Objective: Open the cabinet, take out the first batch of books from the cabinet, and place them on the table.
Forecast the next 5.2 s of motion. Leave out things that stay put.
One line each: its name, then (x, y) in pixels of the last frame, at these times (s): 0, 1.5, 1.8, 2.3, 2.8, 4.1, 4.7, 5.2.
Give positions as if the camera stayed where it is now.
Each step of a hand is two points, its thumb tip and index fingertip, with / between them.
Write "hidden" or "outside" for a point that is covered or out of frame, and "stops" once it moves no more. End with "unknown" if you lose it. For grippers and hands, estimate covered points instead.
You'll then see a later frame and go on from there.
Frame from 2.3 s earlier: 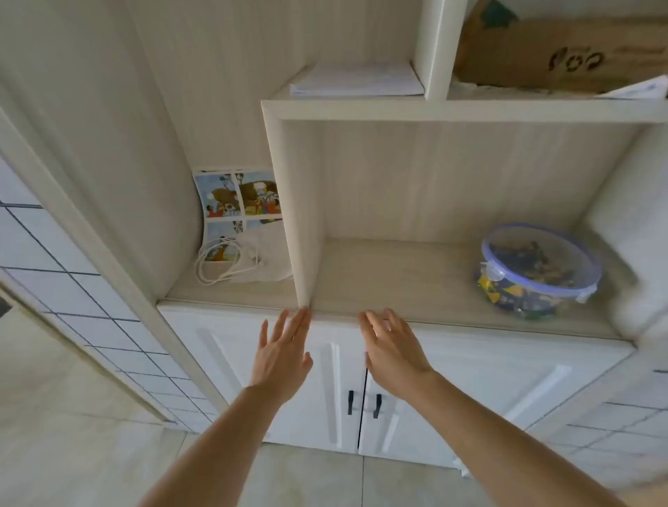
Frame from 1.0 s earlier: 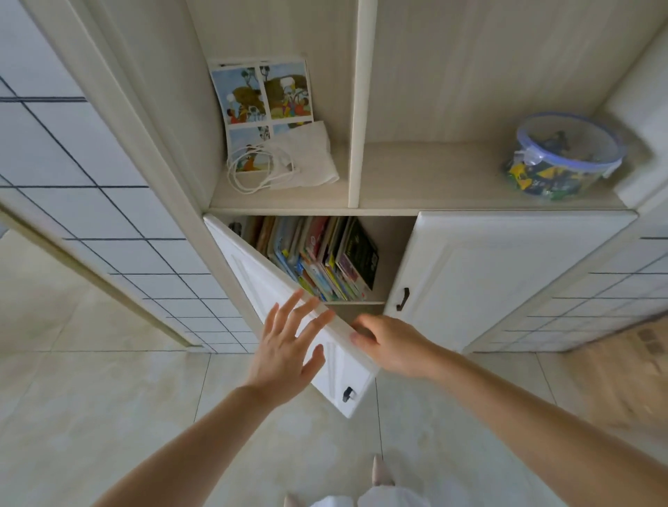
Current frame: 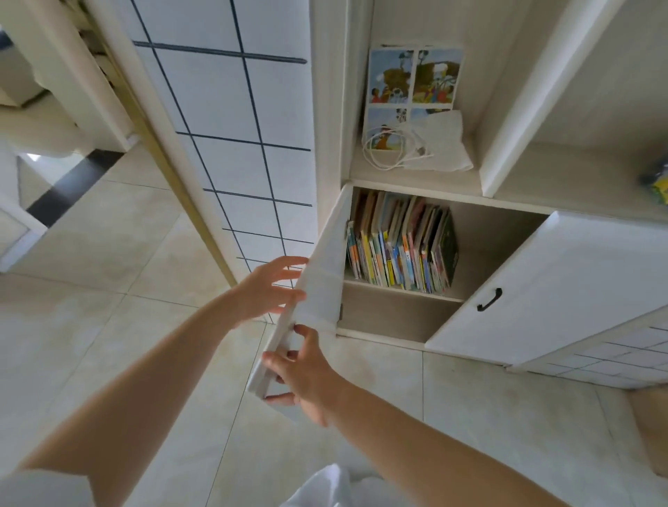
white left cabinet door: (311, 298) (373, 257) stops
book stack with green Warriors cover: (438, 251) (433, 255) (436, 252) (441, 252) (440, 251) (450, 274) (434, 295) (412, 300)
left hand: (306, 298)/(312, 263) (440, 271)/(423, 251) (442, 276)/(425, 253) (447, 278)/(438, 256) (447, 275)/(440, 255) (458, 295)/(440, 269) (443, 310)/(430, 286) (429, 314)/(420, 308)
right hand: (260, 354)/(287, 328) (423, 227)/(439, 237) (426, 238)/(437, 239) (431, 235)/(443, 239) (431, 242)/(441, 240) (445, 267)/(452, 256) (442, 256)/(449, 258) (434, 284)/(424, 256)

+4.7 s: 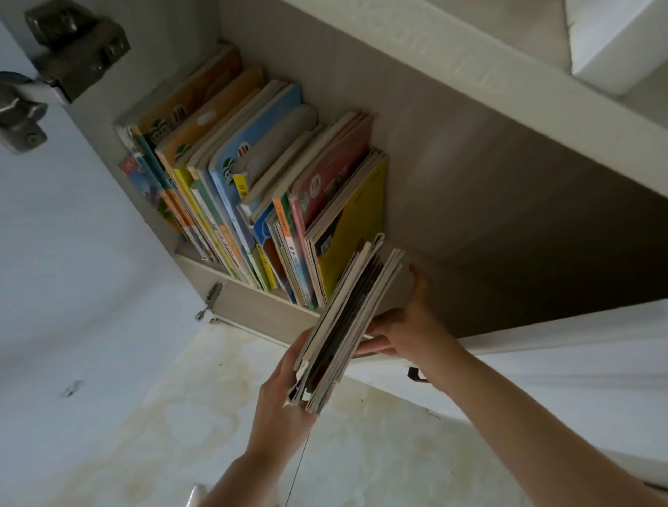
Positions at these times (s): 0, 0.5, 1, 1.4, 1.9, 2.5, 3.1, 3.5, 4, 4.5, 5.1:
book stack with green Warriors cover: (347, 322) (308, 318) (304, 315) (297, 358) outside hidden hidden hidden hidden hidden hidden
left hand: (335, 383)/(318, 330) (305, 380)/(297, 357) (286, 373)/(287, 334) (246, 438)/(257, 375) unknown
right hand: (362, 273)/(385, 272) (335, 322)/(339, 254) (334, 325)/(331, 271) (325, 351)/(321, 305) unknown

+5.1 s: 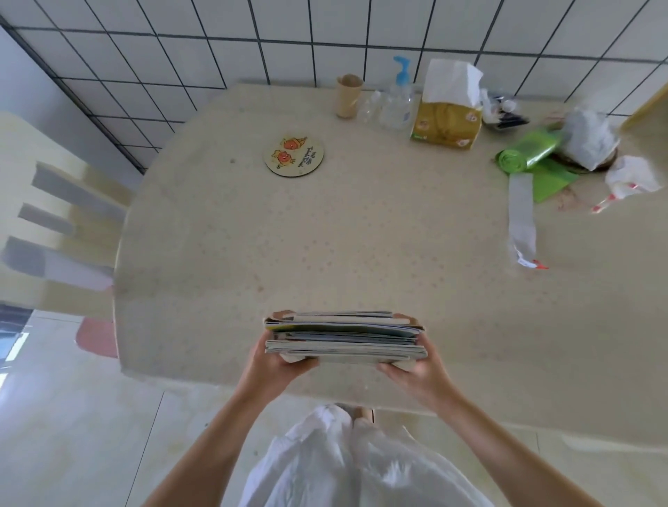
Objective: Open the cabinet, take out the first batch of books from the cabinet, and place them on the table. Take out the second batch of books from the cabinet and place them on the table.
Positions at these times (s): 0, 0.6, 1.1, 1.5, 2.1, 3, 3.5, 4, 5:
book stack with green Warriors cover: (345, 337) (346, 337) (347, 285) (345, 269) (344, 273) (334, 267) (334, 267) hidden hidden
left hand: (319, 359)/(303, 321) (319, 359)/(304, 336) (315, 298)/(297, 281) (324, 262)/(306, 260) (321, 267)/(305, 267) (412, 354)/(420, 349) outside outside unknown
right hand: (378, 363)/(386, 320) (375, 371)/(382, 334) (379, 302)/(378, 282) (375, 265)/(381, 263) (375, 275)/(381, 266) (444, 385)/(455, 364) outside outside unknown

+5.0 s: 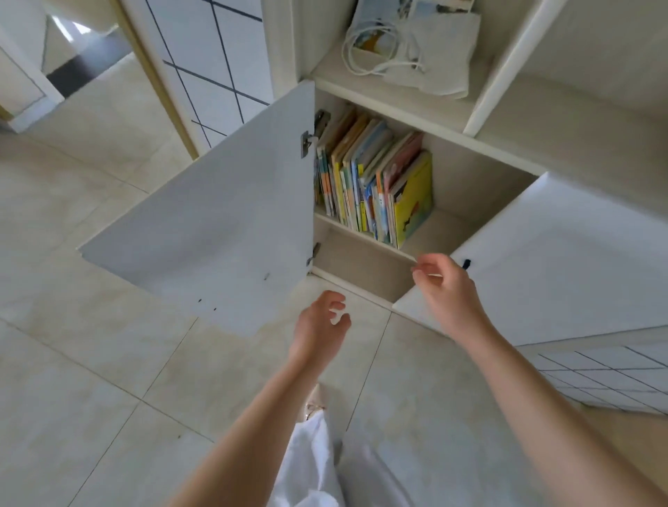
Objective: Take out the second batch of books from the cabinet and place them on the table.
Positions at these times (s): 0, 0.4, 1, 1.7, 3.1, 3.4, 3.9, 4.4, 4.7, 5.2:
book stack with yellow and red covers: (407, 190) (407, 190) (405, 183) (423, 190) (396, 226) (392, 239) (377, 236) (372, 245) (357, 264) (318, 323)
left hand: (345, 316)/(346, 301) (383, 255)/(377, 238) (393, 207)/(376, 178) (413, 227)/(398, 198) (383, 263)/(377, 245) (376, 261)/(373, 241) (369, 251)/(366, 230) (351, 261)/(343, 234) (323, 265)/(317, 252) (273, 344)/(226, 317)
right hand: (415, 271)/(414, 261) (397, 195)/(402, 196) (372, 148)/(391, 168) (411, 177)/(412, 180) (415, 226)/(427, 201) (404, 230)/(414, 206) (405, 236)/(402, 216) (398, 249)/(403, 232) (386, 256)/(384, 239) (336, 306)/(336, 285)

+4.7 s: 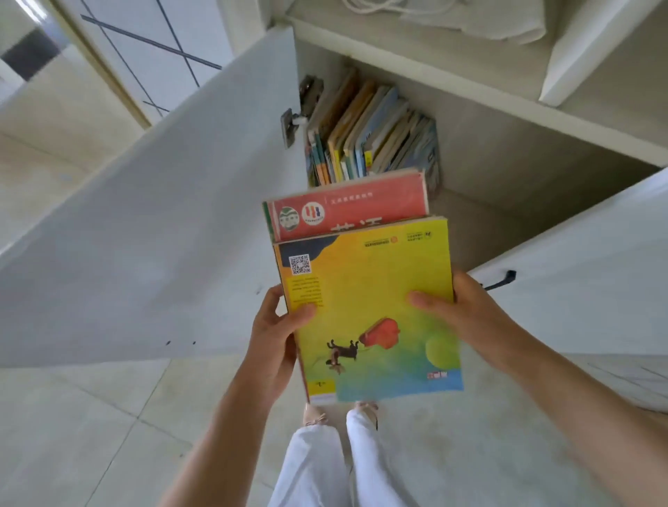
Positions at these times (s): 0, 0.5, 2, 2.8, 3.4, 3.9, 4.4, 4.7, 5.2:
book stack with yellow and red covers: (365, 293) (301, 448) hidden hidden hidden hidden hidden hidden hidden
left hand: (317, 314)/(308, 290) outside/(153, 452) unknown
right hand: (410, 299)/(406, 270) (338, 418)/(336, 377) unknown

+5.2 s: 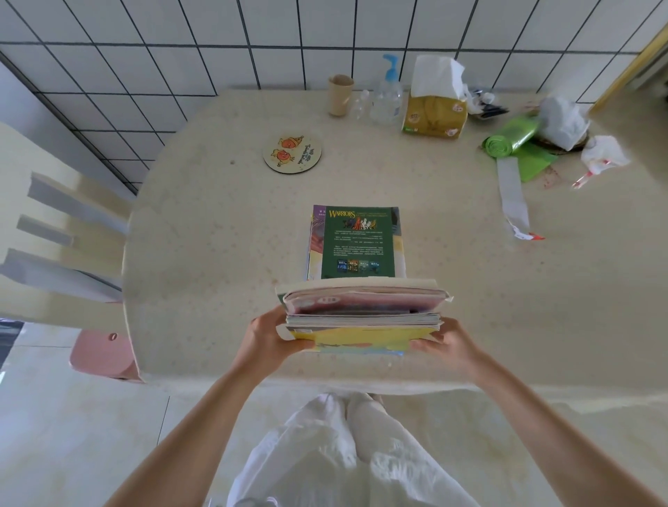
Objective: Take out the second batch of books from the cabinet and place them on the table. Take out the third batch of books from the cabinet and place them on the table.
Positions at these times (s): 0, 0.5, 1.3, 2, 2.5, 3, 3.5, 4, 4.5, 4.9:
book stack with yellow and red covers: (363, 316) (367, 256) (356, 240) (356, 242) (357, 236) (352, 241) (352, 241) hidden hidden hidden
left hand: (310, 348)/(306, 316) (324, 273)/(320, 258) (325, 238)/(323, 240) (322, 243)/(317, 243) (312, 232)/(298, 224) (376, 294)/(382, 293) (490, 498)/(498, 496) outside unknown
right hand: (411, 340)/(400, 326) (419, 271)/(410, 264) (402, 241)/(396, 239) (404, 244)/(393, 242) (403, 248)/(399, 237) (431, 325)/(427, 305) outside outside unknown

